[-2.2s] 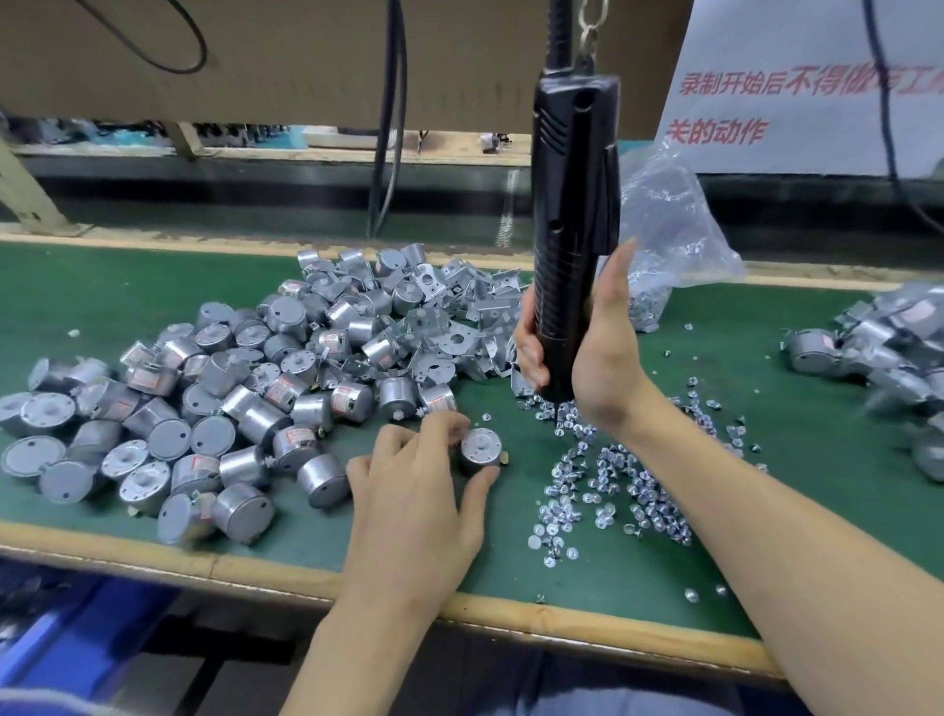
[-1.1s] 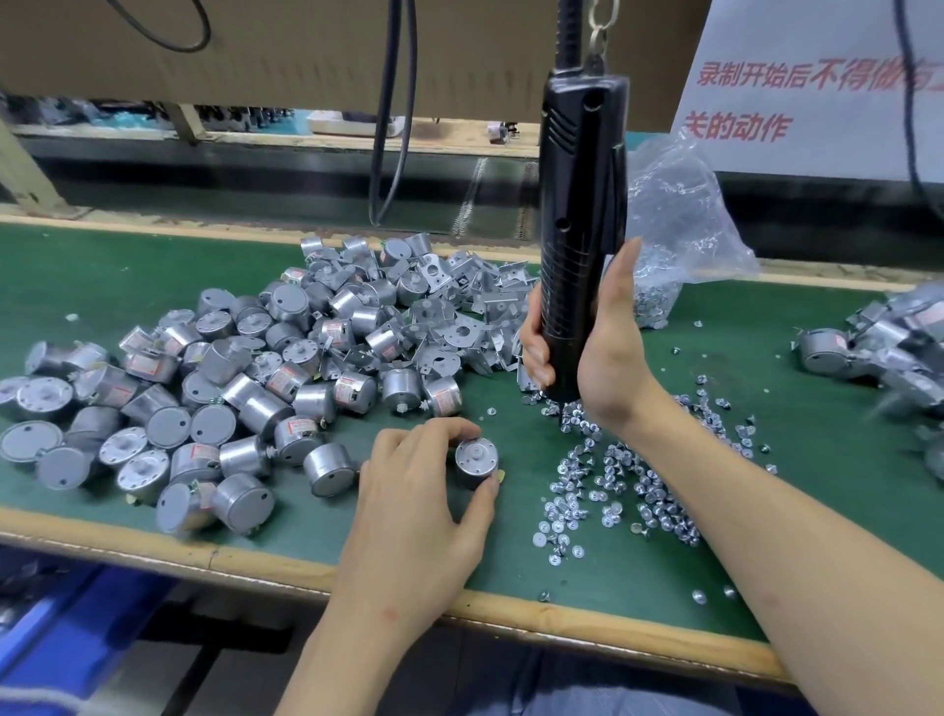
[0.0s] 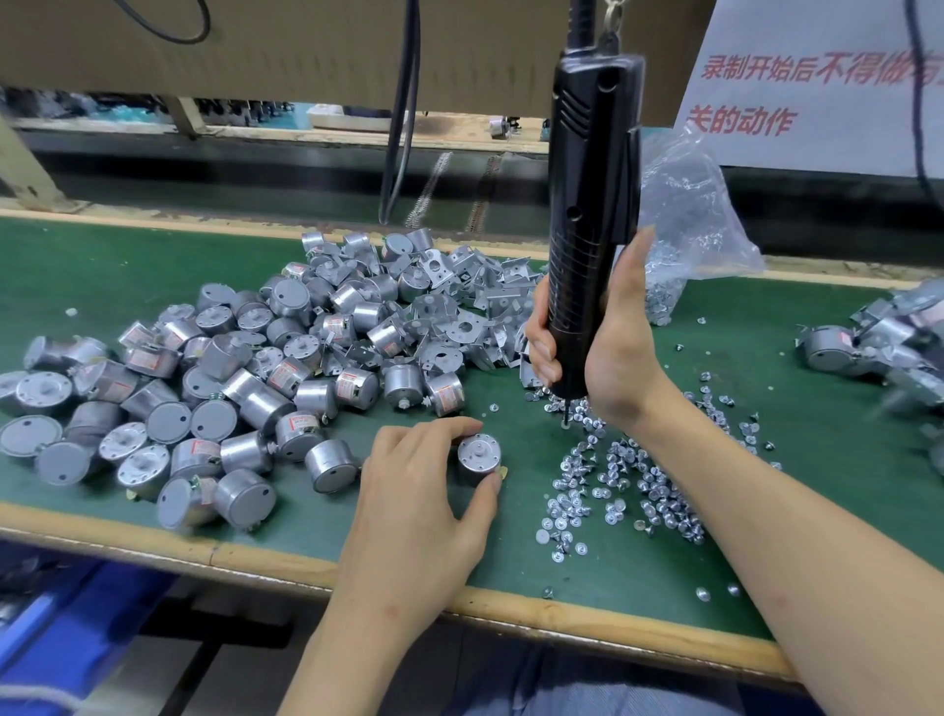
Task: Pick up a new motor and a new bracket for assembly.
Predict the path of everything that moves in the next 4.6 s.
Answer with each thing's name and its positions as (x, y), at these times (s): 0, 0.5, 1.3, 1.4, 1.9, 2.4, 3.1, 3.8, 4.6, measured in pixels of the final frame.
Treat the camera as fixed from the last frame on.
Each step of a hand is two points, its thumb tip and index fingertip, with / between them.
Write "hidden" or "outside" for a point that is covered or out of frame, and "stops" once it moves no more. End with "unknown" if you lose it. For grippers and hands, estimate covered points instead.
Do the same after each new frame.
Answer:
black electric screwdriver: (590, 221) (591, 223) (583, 228) (583, 228) (583, 230) (581, 231) (579, 231) (580, 233) (604, 196)
metal mounting bracket: hidden hidden hidden hidden hidden hidden (413, 392) (478, 439) (476, 449)
small silver screw: (566, 425) (550, 434) (549, 432) (549, 432) (550, 433) (551, 434) (551, 436) (550, 437) (504, 449)
left hand: (497, 473)/(479, 427) (495, 476)/(480, 428) (503, 474)/(480, 428) (501, 447)/(473, 408) (472, 332)/(492, 280) (468, 316)/(477, 278) (352, 390)/(365, 357) (486, 455)/(470, 431) (486, 474)/(481, 414)
right hand: (640, 230)/(533, 320) (646, 240)/(530, 331) (635, 246)/(524, 334) (634, 242)/(523, 335) (632, 235)/(523, 334) (630, 244)/(522, 335) (631, 244)/(522, 335) (627, 244)/(521, 333) (639, 231)/(507, 331)

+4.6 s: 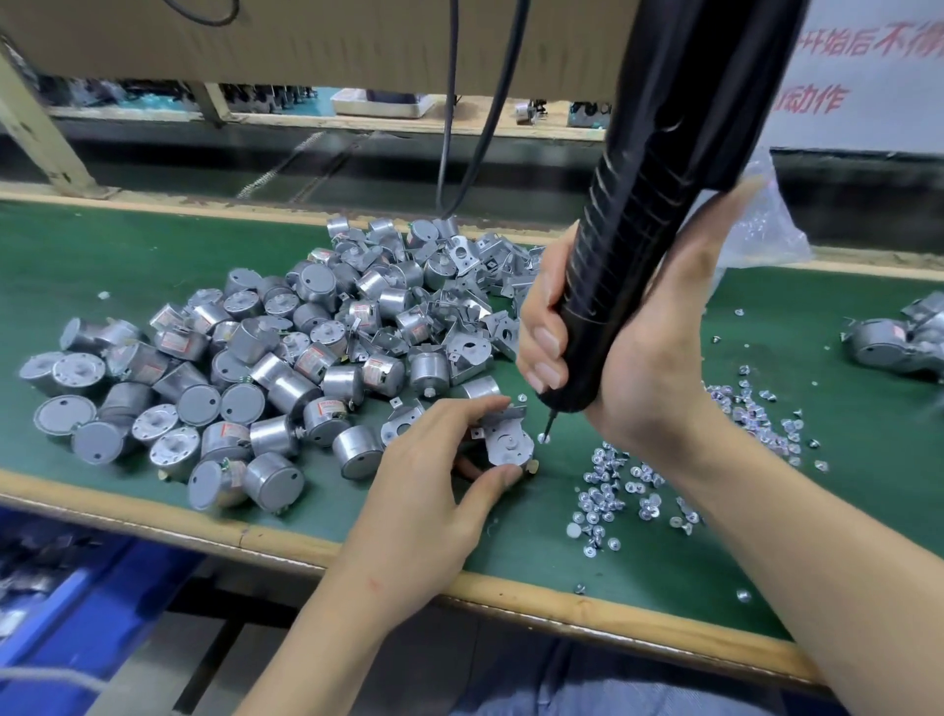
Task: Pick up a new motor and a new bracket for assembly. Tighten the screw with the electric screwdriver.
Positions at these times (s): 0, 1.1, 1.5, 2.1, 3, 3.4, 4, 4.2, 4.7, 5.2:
black electric screwdriver: (661, 170) hidden hidden (543, 195) (636, 176) (642, 182) (643, 182) (639, 184) (648, 186) (650, 183)
small silver screw: (543, 438) hidden hidden (509, 462) hidden hidden hidden hidden hidden hidden
left hand: (516, 464)/(512, 403) (516, 463)/(508, 426) (522, 467)/(512, 431) (515, 466)/(503, 442) (519, 468)/(506, 410) (523, 467)/(502, 406) (522, 466)/(503, 407) (523, 467)/(504, 408) (522, 467)/(496, 402) (519, 466)/(496, 403)

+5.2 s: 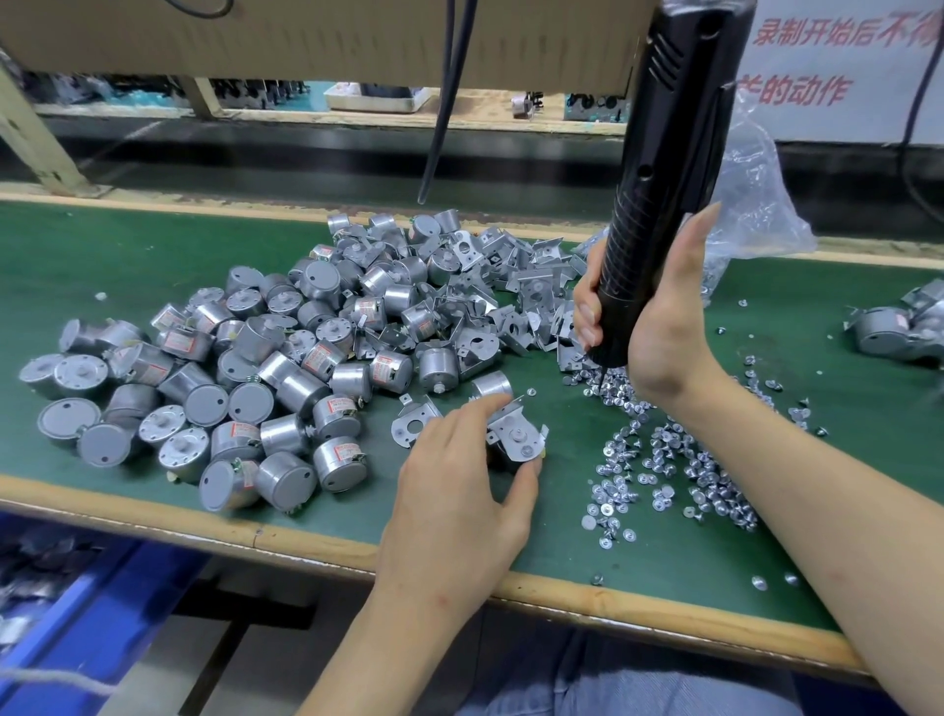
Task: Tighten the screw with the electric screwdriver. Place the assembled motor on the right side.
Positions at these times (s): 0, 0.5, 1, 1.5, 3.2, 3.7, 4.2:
black electric screwdriver: (665, 174) (675, 144) (642, 161) (603, 171) (698, 93) (675, 107) (654, 119)
silver cylindrical motor: (518, 447) (528, 453) (536, 457) (536, 457) (537, 449) hidden hidden
metal mounting bracket: (516, 433) (528, 440) (536, 445) (537, 448) (539, 438) hidden hidden
small silver screw: hidden (600, 394) (553, 426) (549, 434) hidden hidden hidden
left hand: (533, 460)/(507, 398) (550, 471)/(530, 413) (551, 478)/(532, 418) (547, 477)/(531, 416) (560, 466)/(538, 407) unknown
right hand: (702, 195)/(587, 280) (728, 169)/(585, 273) (711, 188)/(541, 301) (664, 197)/(514, 306) (744, 127)/(592, 242) unknown

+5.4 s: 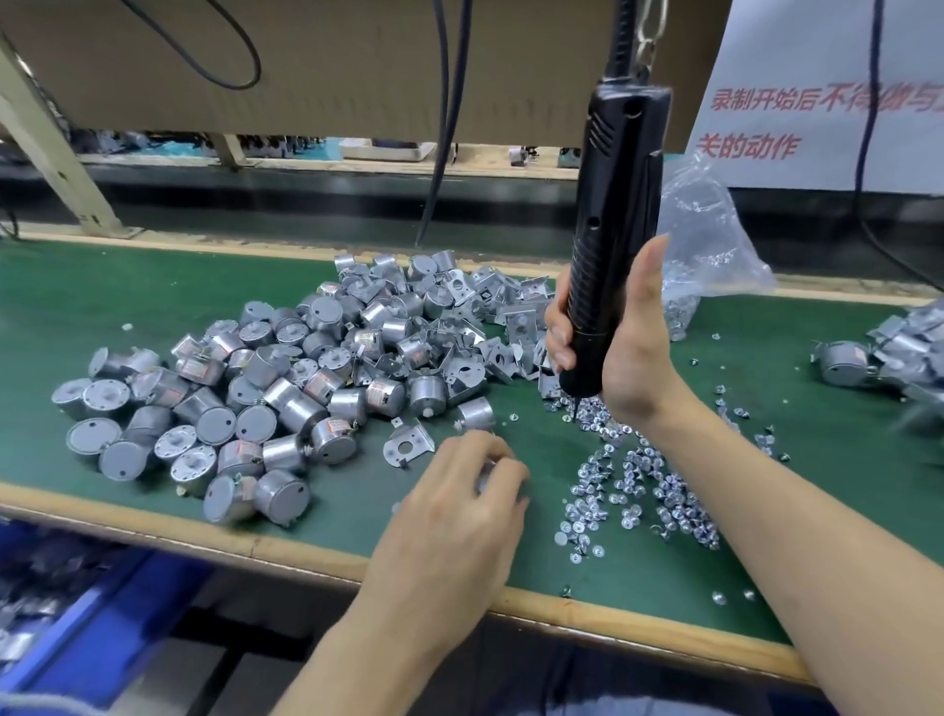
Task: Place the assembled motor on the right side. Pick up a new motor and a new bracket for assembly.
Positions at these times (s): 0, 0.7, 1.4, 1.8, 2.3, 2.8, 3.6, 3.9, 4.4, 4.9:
black electric screwdriver: (612, 236) (600, 230) (586, 241) (581, 244) stops
silver cylindrical motor: (494, 477) (513, 481) (508, 483) (508, 482) (505, 481) (504, 491) stops
metal mounting bracket: (407, 443) (407, 443) (407, 443) (407, 443) (407, 443) (410, 443) (427, 463) (446, 483) (479, 519) (494, 475)
left hand: (510, 505)/(508, 493) (529, 496)/(526, 466) (527, 500)/(523, 451) (526, 500)/(524, 452) (524, 500)/(520, 451) (429, 450)/(406, 429) (449, 463)/(432, 453) (477, 474)/(496, 457) (536, 504)/(502, 469) (534, 487)/(496, 430)
right hand: (658, 230)/(553, 304) (625, 243)/(543, 296) (622, 251)/(529, 315) (616, 252)/(526, 318) (614, 254)/(525, 321) (609, 258)/(524, 321) (614, 261)/(526, 320) (616, 262)/(526, 323) (614, 261)/(524, 322) (603, 261)/(520, 323)

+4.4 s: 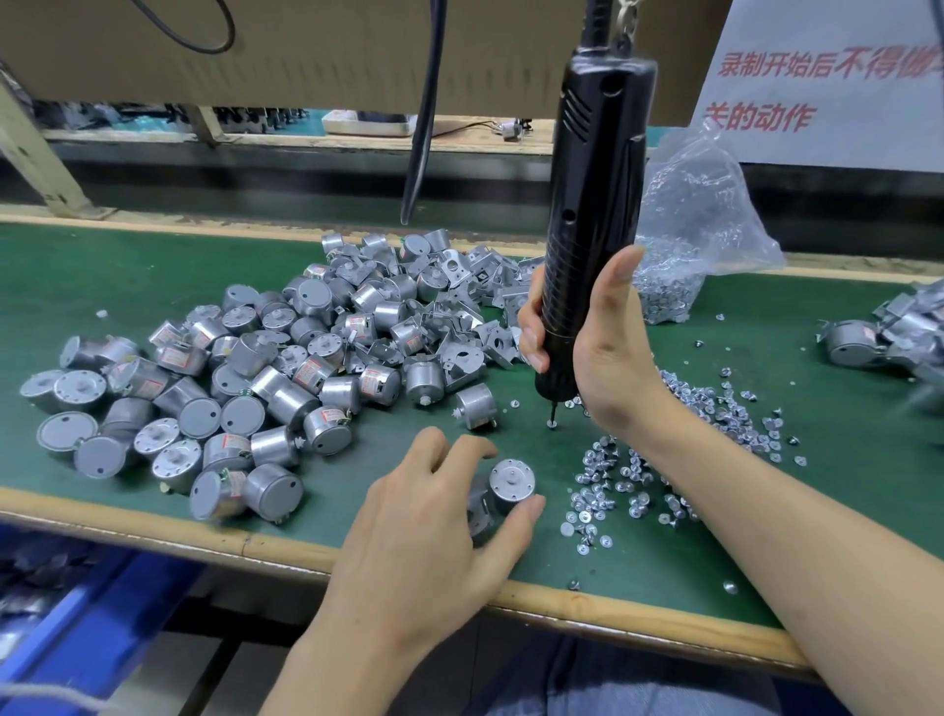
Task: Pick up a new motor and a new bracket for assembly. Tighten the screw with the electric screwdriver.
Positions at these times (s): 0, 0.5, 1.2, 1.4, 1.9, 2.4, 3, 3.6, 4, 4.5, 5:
black electric screwdriver: (592, 224) (587, 223) (634, 173) (620, 193) (574, 220) (568, 224) (562, 231) (546, 241) (576, 230) (602, 186) (593, 202)
metal mounting bracket: (481, 511) (497, 465) (510, 476) (511, 476) (513, 478) (514, 482) (512, 486) (511, 486) (515, 480) (507, 467) (508, 467)
small silver screw: (552, 424) (551, 424) (541, 431) (520, 465) (508, 489) (500, 497) (496, 500) (498, 503) hidden hidden hidden
left hand: (542, 496)/(505, 459) (541, 478)/(499, 419) (529, 506)/(512, 447) (536, 503)/(513, 446) (536, 498)/(511, 449) (536, 498)/(505, 466) (529, 505)/(510, 472) (524, 507)/(500, 480) (534, 505)/(508, 459) (537, 485)/(515, 457) (526, 480)/(517, 463)
right hand: (631, 235)/(529, 304) (619, 235)/(524, 305) (680, 205)/(536, 278) (691, 206)/(514, 309) (628, 258)/(487, 344) (610, 264)/(480, 361) (609, 281)/(468, 375) (589, 283)/(469, 391) (634, 271)/(483, 372) (656, 201)/(535, 277) (625, 214)/(536, 278)

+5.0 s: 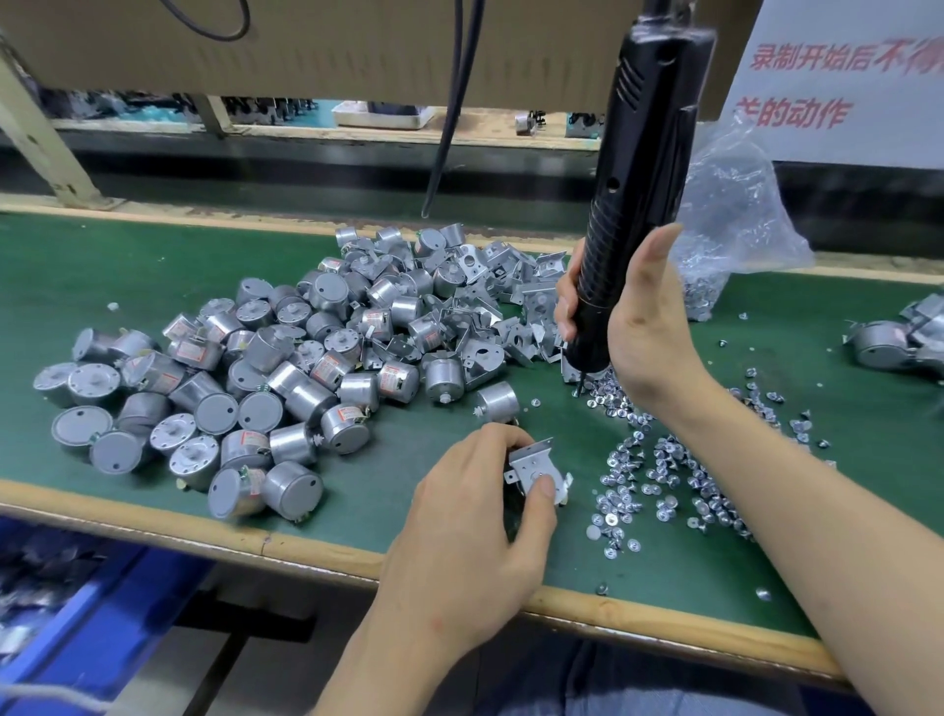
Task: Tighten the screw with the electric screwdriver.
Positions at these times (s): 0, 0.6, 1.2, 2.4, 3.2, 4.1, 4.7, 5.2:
black electric screwdriver: (636, 195) (626, 199) (623, 201) (678, 179) (609, 202) (608, 197) (699, 164) hidden
silver cylindrical motor: (538, 483) (539, 489) (540, 489) (544, 488) (546, 489) (551, 488) (570, 395) outside
metal mounting bracket: (535, 468) (539, 474) (538, 474) (543, 475) (545, 477) (550, 478) (564, 381) outside
small silver screw: hidden (571, 411) (570, 419) (567, 446) (551, 465) (559, 461) hidden hidden
left hand: (555, 481)/(545, 464) (570, 502)/(546, 459) (571, 500)/(546, 459) (574, 515)/(547, 455) (574, 511)/(549, 457) (579, 507)/(549, 449) (614, 404)/(589, 370) outside
right hand: (673, 207)/(569, 274) (668, 212)/(556, 281) (669, 220)/(553, 288) (719, 215)/(576, 309) (680, 233)/(525, 328) (653, 228)/(527, 336) (752, 179)/(612, 279) unknown

